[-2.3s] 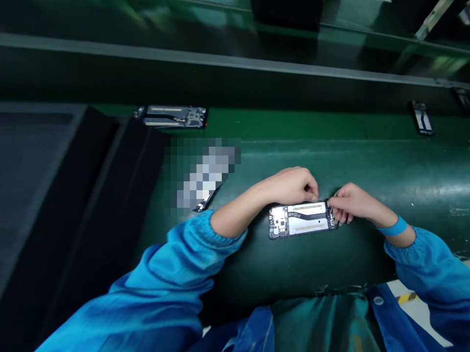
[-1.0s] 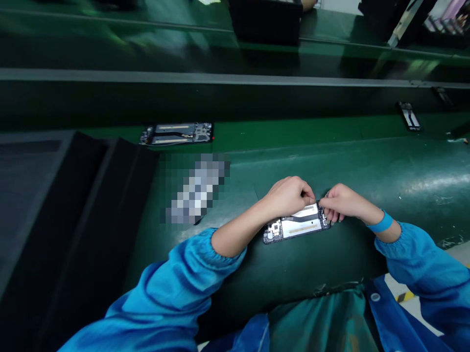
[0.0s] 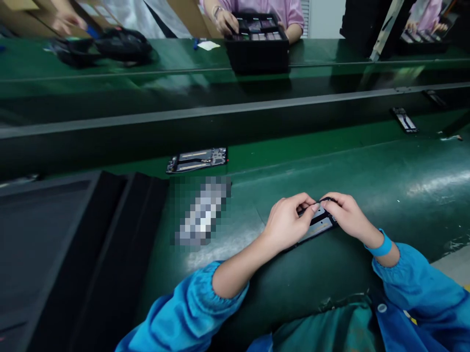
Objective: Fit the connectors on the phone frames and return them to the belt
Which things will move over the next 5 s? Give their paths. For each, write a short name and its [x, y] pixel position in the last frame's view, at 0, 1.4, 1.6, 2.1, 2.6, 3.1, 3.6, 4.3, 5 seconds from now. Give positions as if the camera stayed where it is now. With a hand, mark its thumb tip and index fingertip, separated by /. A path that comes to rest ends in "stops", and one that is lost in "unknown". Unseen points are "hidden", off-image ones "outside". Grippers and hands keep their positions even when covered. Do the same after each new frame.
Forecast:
phone frame with black flex cable: [311, 225] [319, 133] stops
phone frame with black flex cable: [197, 159] hidden [225, 160] [322, 234] [299, 223] [298, 225] stops
right hand: [322, 205]/[322, 213] [322, 161]/[320, 161] [322, 162]/[318, 162] [322, 161]/[318, 171] [325, 230]/[335, 221] [329, 221]/[338, 223] [328, 218]/[335, 230] stops

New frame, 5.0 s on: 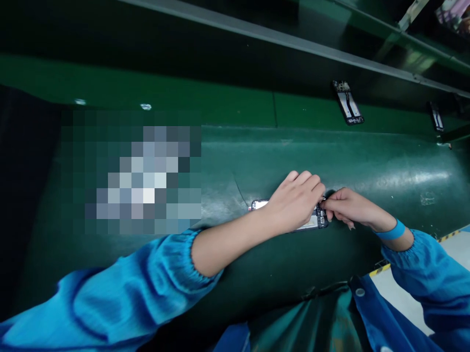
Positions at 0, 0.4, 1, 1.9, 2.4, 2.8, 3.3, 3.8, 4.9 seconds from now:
left hand: [315, 196]/[315, 200] [315, 201]/[314, 190] [312, 232]/[320, 204] [314, 226]/[316, 204] [290, 201]/[291, 196] [276, 197]/[278, 203] [278, 197]/[278, 203] [282, 198]/[283, 204] [297, 195]/[300, 201]
right hand: [320, 206]/[330, 219] [334, 198]/[329, 211] [339, 193]/[337, 206] [320, 195]/[330, 210] [321, 200]/[328, 213] stops

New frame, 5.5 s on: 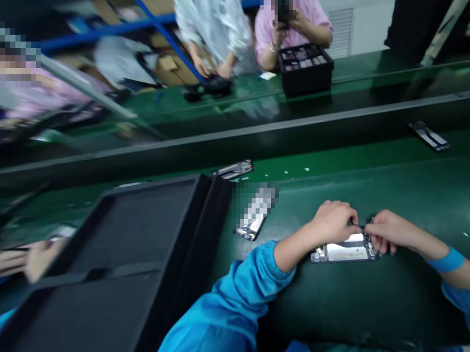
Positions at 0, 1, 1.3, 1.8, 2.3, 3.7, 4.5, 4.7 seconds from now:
phone frame with black flex cable: [344, 248] [376, 227] [375, 228] [353, 164] [374, 146] stops
phone frame with black flex cable: [234, 170] [234, 170] [234, 170] [234, 170] [245, 168] [352, 223] [337, 236] [334, 238]
left hand: [355, 225]/[354, 225] [351, 214]/[353, 214] [350, 215]/[353, 216] [331, 192]/[331, 178] [267, 160]/[260, 150] [336, 231]/[334, 201] [355, 245]/[355, 219] [354, 234]/[355, 229]
right hand: [364, 230]/[369, 242] [359, 210]/[365, 222] [360, 211]/[369, 224] [363, 162]/[366, 170] [370, 167]/[364, 169] [373, 187]/[366, 197] [359, 243]/[371, 244] [358, 249]/[371, 248]

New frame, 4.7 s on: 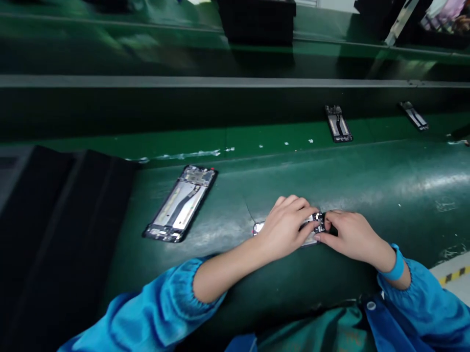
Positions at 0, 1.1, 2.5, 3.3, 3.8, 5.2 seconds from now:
phone frame with black flex cable: [292, 231] [288, 232] [290, 236] [282, 233] stops
left hand: [315, 222]/[317, 216] [312, 220]/[312, 225] [305, 218]/[309, 224] [309, 228]/[312, 218] [315, 247]/[316, 217] [283, 219]/[287, 215]
right hand: [319, 236]/[331, 233] [320, 222]/[328, 238] [318, 219]/[324, 232] [333, 207]/[322, 216] [328, 207]/[331, 222] [318, 213]/[324, 227]

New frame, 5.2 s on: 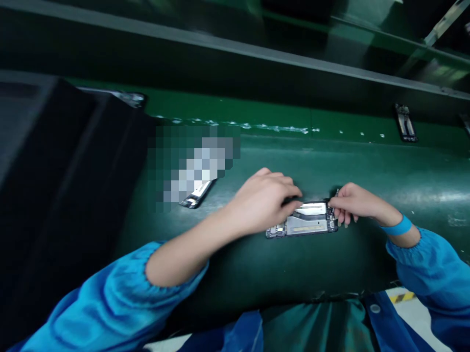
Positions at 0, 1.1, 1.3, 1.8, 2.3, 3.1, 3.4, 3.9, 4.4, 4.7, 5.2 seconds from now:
phone frame with black flex cable: [302, 219] [305, 221] [305, 220] [310, 221] [340, 212] [345, 216] [348, 223] [349, 228] [351, 231] stops
left hand: [297, 205]/[301, 202] [296, 199]/[302, 209] [318, 196]/[323, 205] [312, 205]/[307, 204] [334, 196]/[334, 195] [336, 197]/[334, 201] [337, 201]/[332, 211] [339, 205]/[334, 213] [339, 206]/[336, 213] stops
right hand: [330, 205]/[335, 219] [330, 207]/[335, 218] [330, 206]/[334, 219] [351, 187]/[338, 188] [342, 189]/[340, 204] [342, 192]/[352, 209] [345, 197]/[352, 211] stops

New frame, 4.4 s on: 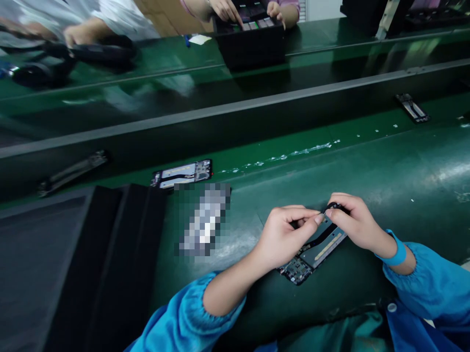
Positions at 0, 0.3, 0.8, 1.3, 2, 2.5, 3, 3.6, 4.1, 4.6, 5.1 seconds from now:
phone frame with black flex cable: [316, 246] [315, 246] [314, 246] [312, 246] [315, 244] [318, 154] [329, 118] stops
phone frame with black flex cable: [182, 175] [182, 175] [182, 175] [182, 175] [182, 175] [182, 175] [212, 168] [300, 226] [349, 252] [314, 248] [319, 230]
left hand: [323, 218]/[324, 225] [323, 218]/[325, 225] [323, 218]/[326, 225] [322, 216]/[321, 224] [321, 216]/[323, 221] [249, 163]/[248, 156] [198, 148]/[191, 151] [283, 218]/[279, 235] [312, 218]/[296, 193] [321, 223]/[299, 184] [323, 219]/[299, 183]
right hand: [328, 210]/[338, 222] [327, 210]/[338, 222] [327, 211]/[340, 222] [327, 208]/[339, 221] [328, 207]/[342, 218] [334, 161]/[334, 164] [335, 153]/[331, 150] [325, 162]/[318, 166] [327, 163]/[322, 167] [320, 163]/[317, 169] [323, 165]/[320, 172]

